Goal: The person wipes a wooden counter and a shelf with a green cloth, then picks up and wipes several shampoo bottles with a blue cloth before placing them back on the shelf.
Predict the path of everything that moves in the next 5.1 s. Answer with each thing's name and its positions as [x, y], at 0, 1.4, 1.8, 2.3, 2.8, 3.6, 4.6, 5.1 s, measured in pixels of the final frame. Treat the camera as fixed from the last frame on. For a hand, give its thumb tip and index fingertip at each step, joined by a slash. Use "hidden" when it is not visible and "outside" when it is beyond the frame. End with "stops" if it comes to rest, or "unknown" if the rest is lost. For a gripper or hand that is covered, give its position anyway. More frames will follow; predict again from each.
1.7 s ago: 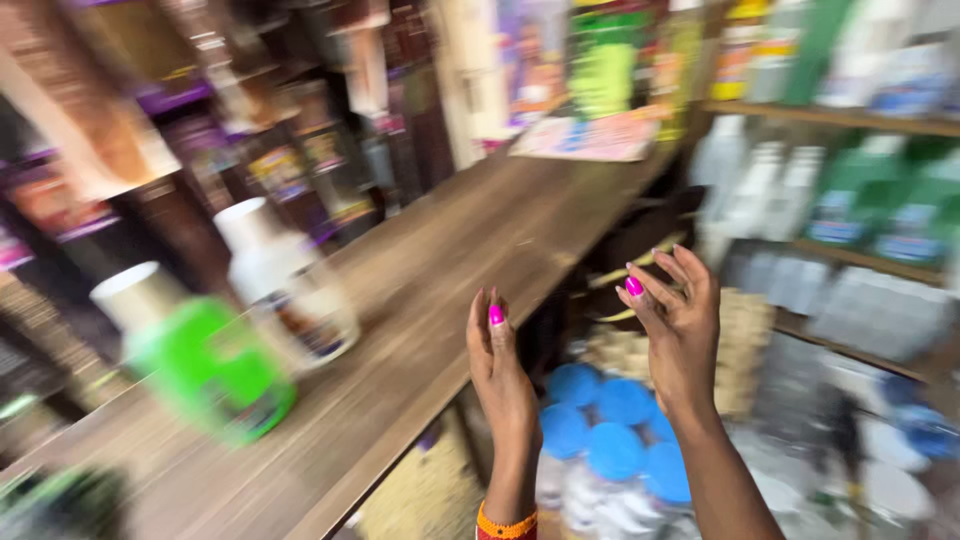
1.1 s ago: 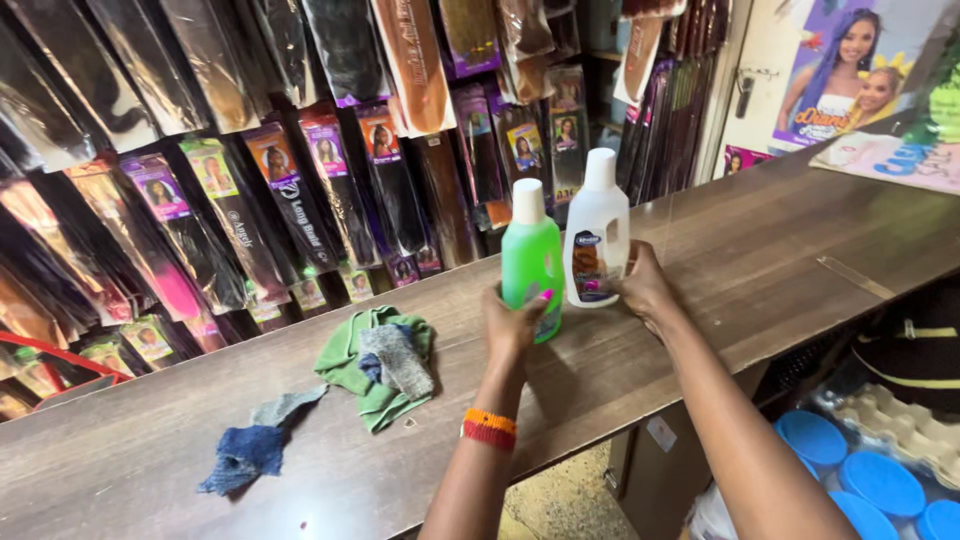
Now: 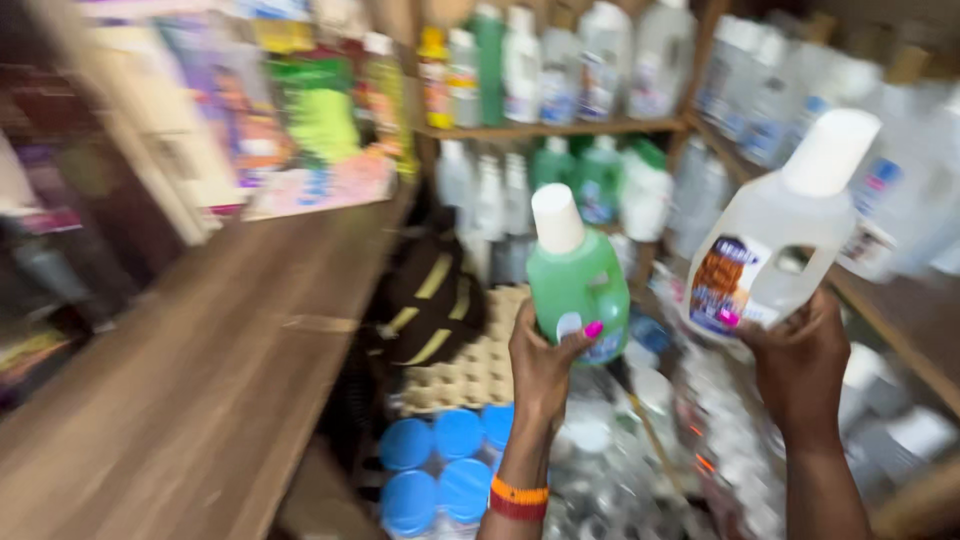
green shampoo bottle with white cap: [576, 285] outside outside outside outside outside stops
clear white-capped bottle with brown and navy label: [771, 247] outside outside outside outside outside outside outside
clear white-capped bottle with pink and blue label: hidden [938, 171] [938, 171] [938, 171] [938, 171] [938, 171] [919, 164] [945, 181]
left hand: [599, 335]/[573, 296] [919, 226]/[924, 212] [923, 257]/[935, 238] [912, 249]/[926, 225] outside [952, 227]/[858, 175] [898, 209]/[838, 165] [893, 213]/[882, 185]
right hand: [735, 329]/[774, 304] outside outside outside outside outside outside outside

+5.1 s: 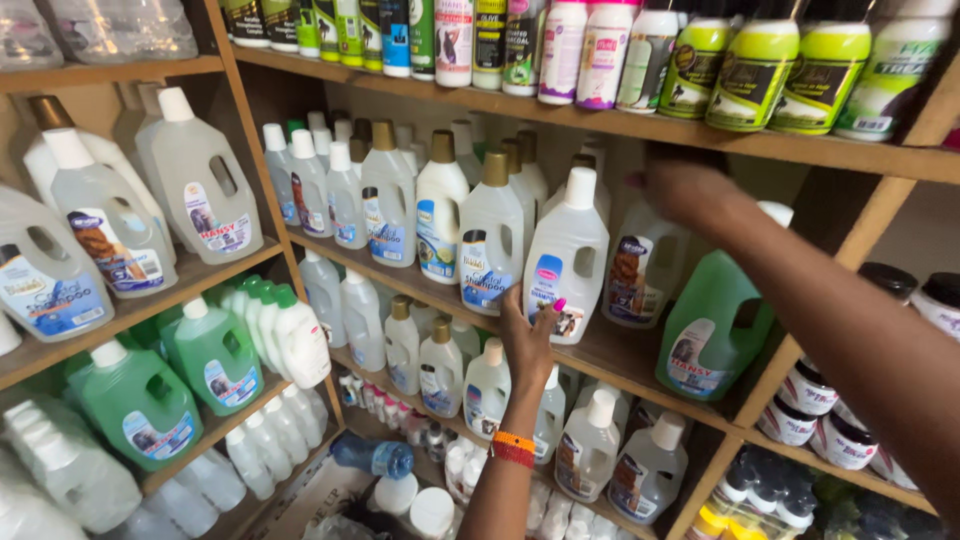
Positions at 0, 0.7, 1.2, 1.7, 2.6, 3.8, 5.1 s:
clear white-capped bottle with pink and blue label: [566, 264] [634, 292] [634, 292] [634, 292] [634, 292] hidden hidden
large clear gold-capped shampoo bottle: [583, 226] [561, 256] [556, 257] [547, 257] [595, 298] hidden hidden
left hand: [556, 305]/[529, 280] [570, 312]/[543, 288] [571, 306]/[515, 285] [550, 297]/[495, 290] outside/[283, 520] unknown
right hand: [625, 181]/[645, 144] [568, 177]/[576, 148] [557, 190]/[571, 178] [556, 222]/[577, 173] [501, 467]/[495, 387] unknown

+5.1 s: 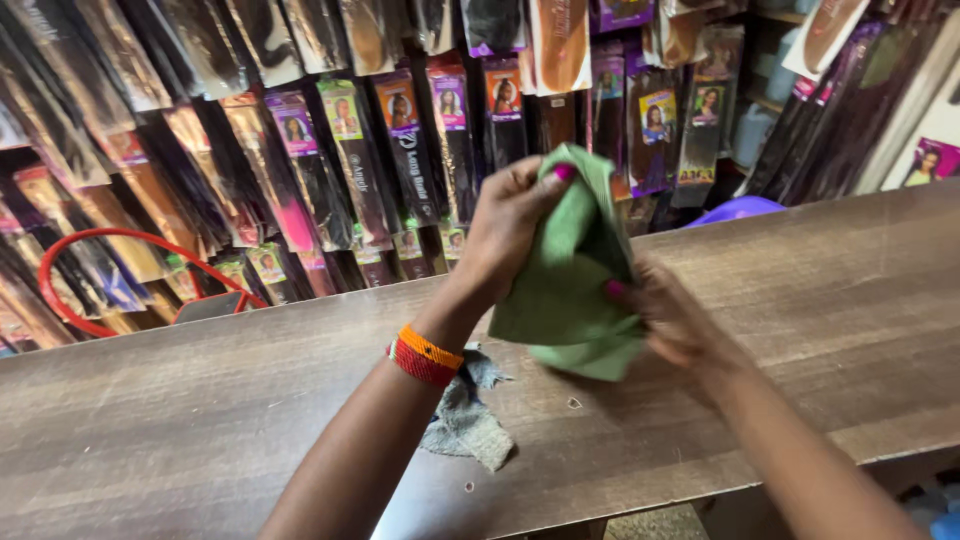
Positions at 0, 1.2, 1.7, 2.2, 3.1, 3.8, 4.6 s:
green cloth: [573, 270] [830, 307] outside outside [715, 304] [820, 357] [447, 354]
left hand: [563, 171]/[577, 179] [810, 284]/[804, 250] outside outside [683, 298]/[685, 264] [783, 336]/[791, 303] [409, 349]/[431, 320]
right hand: [601, 286]/[577, 260] [841, 340]/[839, 286] outside outside [693, 316]/[712, 276] [800, 378]/[825, 334] [386, 408]/[433, 338]

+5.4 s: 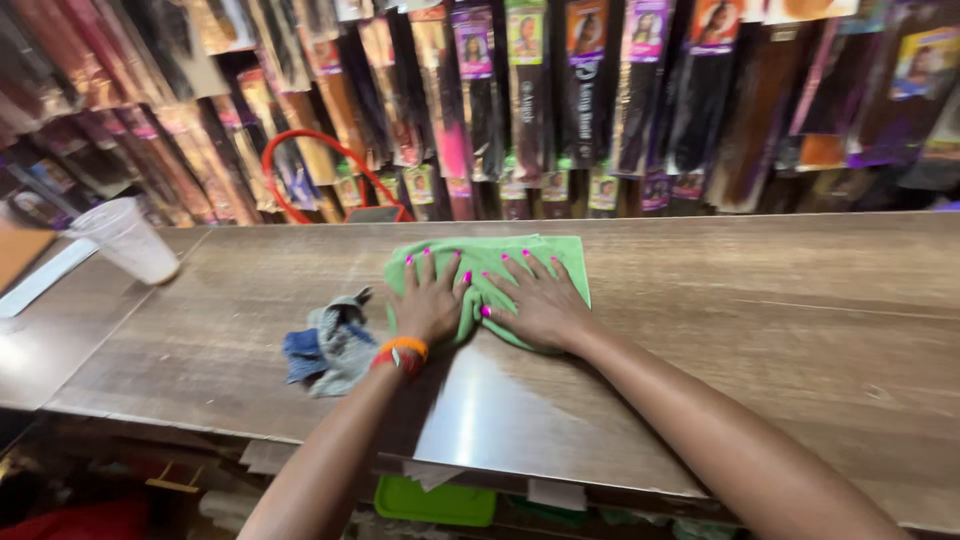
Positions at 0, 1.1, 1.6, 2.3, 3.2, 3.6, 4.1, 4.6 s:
green cloth: [487, 288] outside outside outside hidden outside outside outside
left hand: [466, 280]/[455, 252] outside outside outside unknown
right hand: [486, 311]/[487, 270] outside outside outside unknown

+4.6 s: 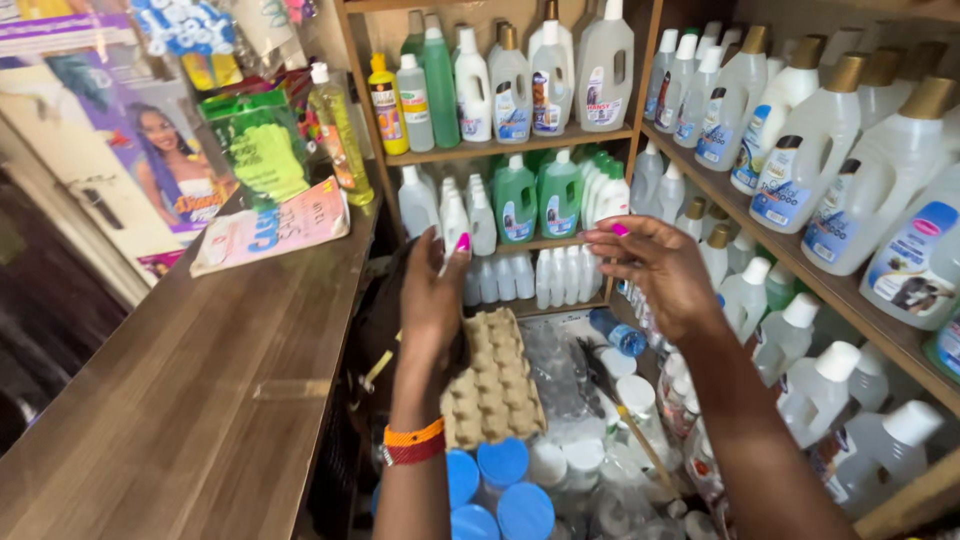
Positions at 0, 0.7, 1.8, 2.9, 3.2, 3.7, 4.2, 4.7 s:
clear gold-capped shampoo bottle with blue label: [510, 90] [510, 90] [530, 105] [192, 227] [181, 276] [193, 251] stops
clear white-capped bottle with brown and purple label: [550, 84] [550, 84] [560, 91] [276, 205] [247, 247] [253, 227] stops
left hand: [460, 250]/[430, 227] [498, 162]/[484, 147] [540, 141]/[515, 130] [227, 259]/[179, 244] [218, 304]/[171, 291] [253, 207]/[196, 167] [512, 107]/[498, 88] [612, 96]/[596, 80]
right hand: [622, 228]/[606, 226] [611, 147]/[605, 145] [553, 127]/[573, 113] [295, 251]/[301, 219] [270, 286]/[269, 252] [319, 236]/[326, 190] [567, 111]/[588, 91] [637, 109]/[650, 95]

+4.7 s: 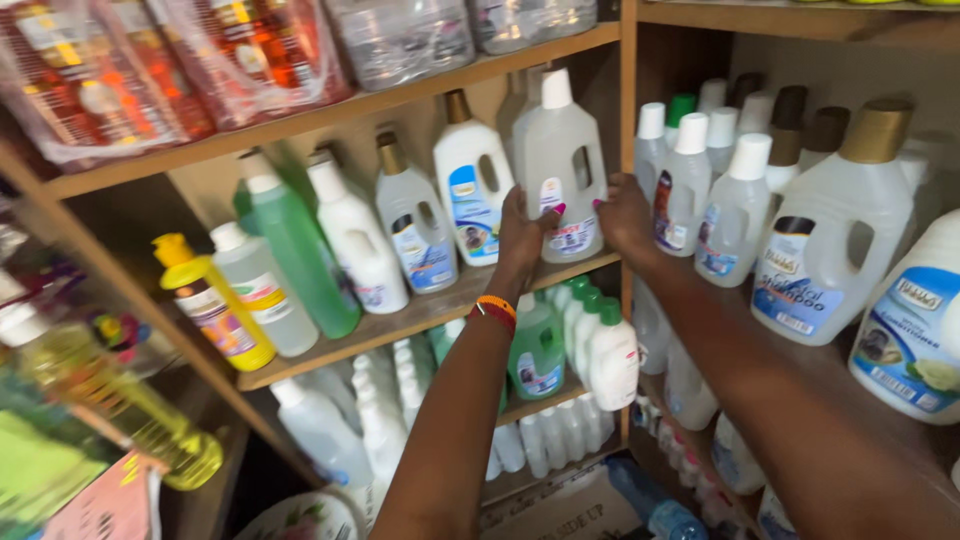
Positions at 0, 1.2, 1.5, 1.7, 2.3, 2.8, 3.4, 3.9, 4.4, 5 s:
large clear Hansy bottle with white cap: [561, 172] [314, 348] outside hidden hidden hidden hidden hidden hidden hidden
white conditioner bottle with gold cap: [474, 183] [491, 207] [399, 340] outside hidden hidden hidden hidden hidden hidden
large clear Hansy bottle with white cap: [539, 168] [539, 168] [539, 168] [539, 168] [539, 168] [539, 168] [539, 168] [539, 168] [547, 154] [523, 186]
large clear Hansy bottle with white cap: hidden hidden hidden hidden hidden hidden hidden [513, 123] [513, 123] [524, 141]
left hand: [562, 210]/[530, 181] [359, 386]/[306, 371] outside unknown
right hand: [599, 204]/[614, 180] [477, 195]/[497, 185] [405, 273]/[409, 257] [30, 499]/[67, 442] unknown

